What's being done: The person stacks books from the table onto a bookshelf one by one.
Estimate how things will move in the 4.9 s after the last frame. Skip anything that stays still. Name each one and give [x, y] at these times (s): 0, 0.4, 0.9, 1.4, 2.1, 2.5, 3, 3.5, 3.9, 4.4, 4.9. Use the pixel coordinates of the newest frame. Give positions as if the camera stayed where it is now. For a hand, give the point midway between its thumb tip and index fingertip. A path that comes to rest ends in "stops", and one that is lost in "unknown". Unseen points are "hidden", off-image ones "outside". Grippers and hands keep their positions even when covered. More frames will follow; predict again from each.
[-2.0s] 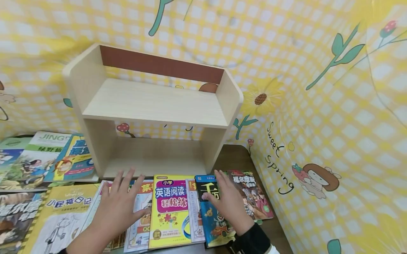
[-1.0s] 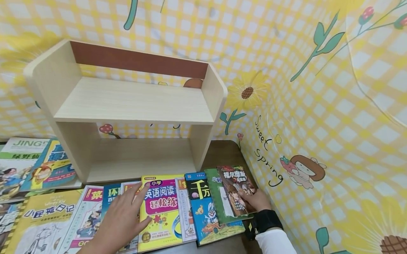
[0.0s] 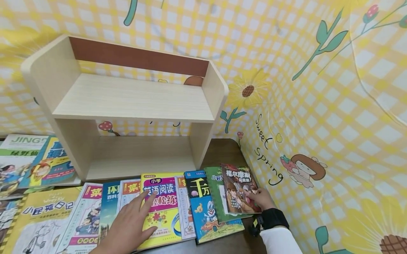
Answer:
dark red detective comic book: [240, 189] [243, 191] [235, 202] [195, 208] [170, 216] [166, 216] [165, 212] [157, 194] [147, 181] [141, 155] [146, 134]
left hand: [153, 210] [150, 209] [147, 211] [143, 212] [139, 214] [138, 214] [135, 211] [123, 200] [112, 191] [106, 165] [113, 140]
right hand: [243, 194] [253, 193] [246, 194] [205, 191] [185, 193] [180, 192] [181, 185] [188, 168] [185, 171] [181, 158] [182, 138]

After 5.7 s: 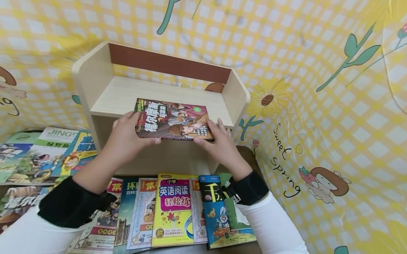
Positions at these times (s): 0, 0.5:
dark red detective comic book: [174, 120] [174, 110]
left hand: [146, 124] [150, 115]
right hand: [196, 127] [193, 119]

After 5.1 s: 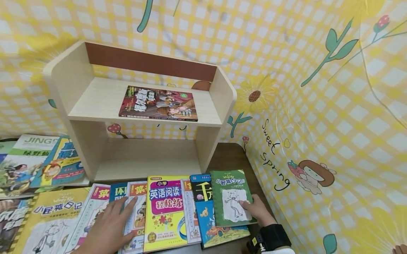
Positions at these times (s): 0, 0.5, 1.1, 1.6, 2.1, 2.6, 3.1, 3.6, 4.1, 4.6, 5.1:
green Wimpy Kid book: [233, 198] [213, 210] [179, 214] [172, 216] [170, 216] [161, 193] [154, 177] [153, 173] [154, 167] [156, 168] [155, 163]
left hand: [134, 217] [148, 213] [143, 203] [141, 209] [138, 209] [128, 198] [123, 188] [124, 181] [129, 171] [134, 171] [135, 169]
right hand: [237, 200] [220, 203] [192, 202] [183, 200] [181, 196] [190, 170] [176, 179] [172, 178] [168, 171] [165, 172] [167, 169]

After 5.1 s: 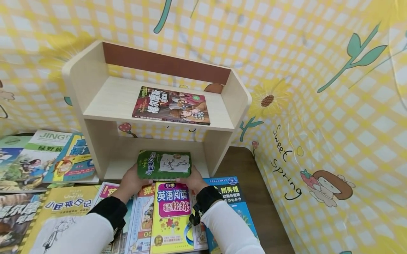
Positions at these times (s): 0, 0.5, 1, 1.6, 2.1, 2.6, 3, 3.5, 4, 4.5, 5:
blue book with cartoon rabbit: [232, 203] [232, 203] [232, 203] [232, 203] [232, 203] [232, 203] [228, 217] [226, 217] [226, 217] [230, 218] [225, 221]
left hand: [144, 169] [143, 165] [142, 164] [141, 163] [136, 175] [135, 201] [139, 216] [139, 224] [138, 225] [136, 223] [138, 216]
right hand: [175, 171] [175, 168] [177, 165] [178, 162] [196, 176] [237, 200] [238, 216] [232, 217] [234, 216] [239, 215] [236, 212]

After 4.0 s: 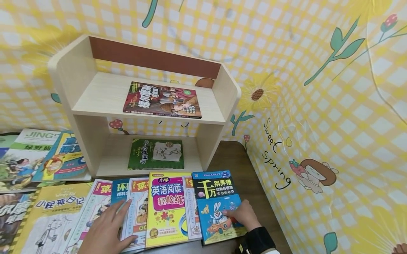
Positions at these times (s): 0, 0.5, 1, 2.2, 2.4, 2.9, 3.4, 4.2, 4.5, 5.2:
blue book with cartoon rabbit: [219, 206] [222, 207] [218, 209] [172, 214] [172, 214] [168, 215] [166, 215] [152, 191] [150, 189] [147, 185]
left hand: [132, 219] [130, 217] [133, 211] [139, 206] [140, 209] [135, 209] [134, 211] [118, 199] [116, 198] [109, 196]
right hand: [228, 207] [232, 206] [229, 203] [191, 193] [190, 192] [183, 190] [182, 186] [193, 171] [190, 176] [196, 193]

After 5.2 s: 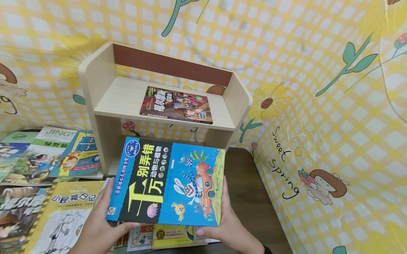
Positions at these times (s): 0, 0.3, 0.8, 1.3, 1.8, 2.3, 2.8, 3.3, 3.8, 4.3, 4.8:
blue book with cartoon rabbit: [168, 182] [169, 166] [175, 126] [174, 117] stops
left hand: [122, 194] [123, 179] [134, 136] [136, 125] [135, 126] [136, 129] [139, 130] [138, 129] [135, 127] [128, 132] [119, 192]
right hand: [205, 196] [210, 180] [208, 142] [206, 132] [206, 132] [204, 132] [202, 131] unknown

